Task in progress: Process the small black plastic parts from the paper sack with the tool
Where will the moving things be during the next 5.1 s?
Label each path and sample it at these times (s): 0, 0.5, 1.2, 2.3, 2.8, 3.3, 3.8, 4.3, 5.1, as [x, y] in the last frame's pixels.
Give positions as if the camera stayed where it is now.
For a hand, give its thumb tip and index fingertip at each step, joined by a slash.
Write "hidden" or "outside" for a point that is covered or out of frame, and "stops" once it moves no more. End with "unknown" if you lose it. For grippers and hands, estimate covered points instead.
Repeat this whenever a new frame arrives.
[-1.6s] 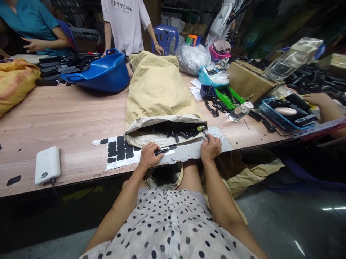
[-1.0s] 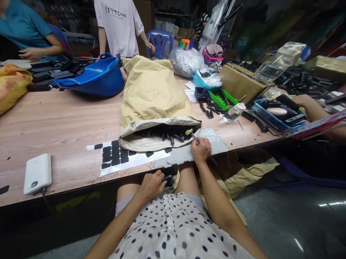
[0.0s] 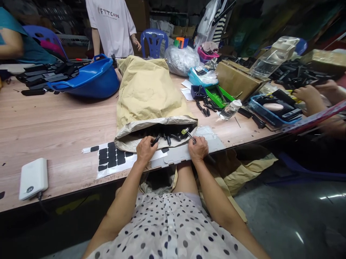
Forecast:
small yellow-headed hammer: [192, 138] [181, 145] [166, 147] [175, 147] [173, 147] [175, 145] [173, 147] [171, 146] [168, 148]
small black plastic part: [155, 141] [155, 146] [154, 145] [171, 169] hidden hidden hidden hidden hidden
small black plastic part: hidden hidden hidden hidden hidden hidden [155, 139] [153, 146] [153, 146]
left hand: [154, 143]/[155, 142] [154, 148]/[155, 144] [155, 148]/[155, 146] [168, 172]/[170, 168] [163, 182]/[165, 178] [160, 134]/[166, 130] [154, 141]/[155, 138] [153, 148]/[153, 145] [154, 148]/[154, 146]
right hand: [193, 139]/[191, 138] [179, 145]/[176, 141] [166, 150]/[160, 144] [176, 148]/[171, 143] [174, 147]/[170, 143] [173, 147]/[169, 143] [173, 147]/[169, 143] [171, 148]/[166, 142] [169, 150]/[163, 145]

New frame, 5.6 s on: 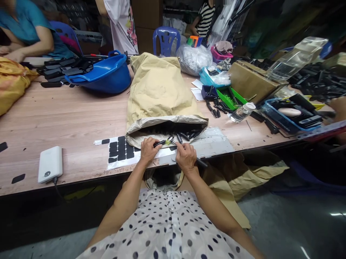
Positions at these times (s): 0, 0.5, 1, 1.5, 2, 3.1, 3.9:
small black plastic part: [159, 143] [170, 173] [173, 170] hidden hidden hidden hidden
small black plastic part: hidden hidden hidden hidden [175, 137] [162, 146] [162, 146]
left hand: [159, 145]/[160, 144] [169, 174]/[170, 172] [175, 169]/[177, 172] [181, 138]/[184, 135] [173, 139]/[175, 136] [162, 148]/[163, 145] [163, 147]/[164, 145]

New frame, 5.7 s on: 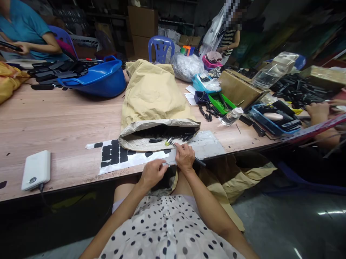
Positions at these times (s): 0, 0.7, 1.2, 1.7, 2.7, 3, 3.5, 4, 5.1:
small yellow-headed hammer: [178, 147] [178, 147] [168, 151] [169, 150] [175, 147] [175, 147] [175, 147] [175, 148] [171, 149]
small black plastic part: hidden [157, 146] [156, 146] [156, 147] [167, 180] hidden hidden hidden hidden
left hand: [165, 165]/[167, 164] [156, 149]/[156, 145] [156, 148]/[156, 146] [156, 148]/[156, 146] [166, 181]/[167, 180] [158, 183]/[160, 183] [159, 134]/[158, 132] [156, 136]/[154, 135] [154, 149]/[156, 145]
right hand: [178, 148]/[174, 143] [179, 148]/[174, 143] [168, 151]/[161, 146] [170, 151]/[164, 146] [175, 147]/[171, 143] [174, 147]/[172, 143] [174, 147]/[171, 145] [174, 148]/[171, 145] [171, 149]/[166, 147]

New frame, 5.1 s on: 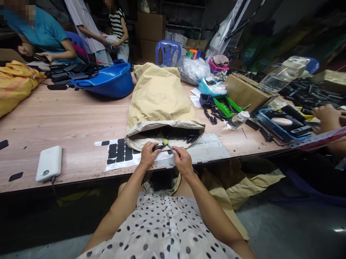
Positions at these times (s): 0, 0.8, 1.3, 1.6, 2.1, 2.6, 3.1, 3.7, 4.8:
small yellow-headed hammer: [174, 150] [172, 151] [171, 152] [172, 152] [181, 148] [181, 148] [181, 148] [181, 149] [173, 151]
small black plastic part: [158, 147] [160, 147] [159, 147] [160, 148] [161, 147] [169, 179] hidden hidden hidden
left hand: [158, 149]/[160, 145] [158, 150]/[160, 147] [158, 150]/[161, 148] [158, 149]/[161, 147] [159, 150]/[159, 148] [165, 181]/[167, 181] [171, 175]/[167, 180] [158, 129]/[158, 129] [159, 149]/[159, 146]
right hand: [174, 150]/[169, 147] [172, 152]/[166, 147] [171, 153]/[165, 148] [173, 152]/[167, 147] [182, 148]/[178, 144] [180, 148]/[177, 145] [180, 149]/[176, 144] [179, 149]/[176, 145] [173, 152]/[167, 146]

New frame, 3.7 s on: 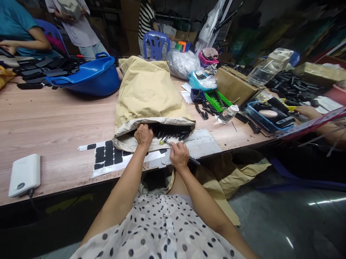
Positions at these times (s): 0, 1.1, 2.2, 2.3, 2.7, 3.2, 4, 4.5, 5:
small yellow-headed hammer: [174, 146] [166, 149] [171, 146] [171, 146] [170, 145] [170, 146] [170, 146] [171, 144] [162, 150]
small black plastic part: hidden [151, 147] [152, 146] [152, 146] [161, 172] hidden hidden hidden hidden
left hand: [149, 128]/[149, 128] [151, 148]/[152, 146] [152, 149]/[151, 147] [151, 148]/[151, 146] [160, 174]/[162, 172] [162, 162]/[161, 167] [146, 146]/[147, 145] [149, 148]/[150, 145] [150, 148]/[152, 146]
right hand: [172, 147]/[169, 143] [165, 150]/[160, 145] [171, 145]/[167, 142] [170, 146]/[166, 142] [169, 146]/[166, 142] [168, 146]/[165, 143] [169, 146]/[166, 143] [171, 145]/[166, 141] [161, 151]/[156, 147]

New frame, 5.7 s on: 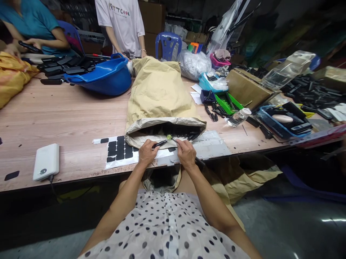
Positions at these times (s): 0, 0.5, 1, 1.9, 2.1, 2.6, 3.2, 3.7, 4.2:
small yellow-headed hammer: [178, 144] [178, 146] [178, 146] [178, 146] [177, 146] [177, 145] [171, 148] [169, 150] [171, 148]
small black plastic part: [160, 144] [163, 154] hidden hidden hidden hidden hidden hidden hidden
left hand: [157, 147]/[158, 144] [160, 157]/[160, 156] unknown
right hand: [179, 144]/[174, 140] [177, 145]/[175, 142] [177, 145]/[174, 142] [176, 145]/[174, 142] [176, 146]/[174, 142] [177, 145]/[174, 141] [171, 148]/[165, 144] stops

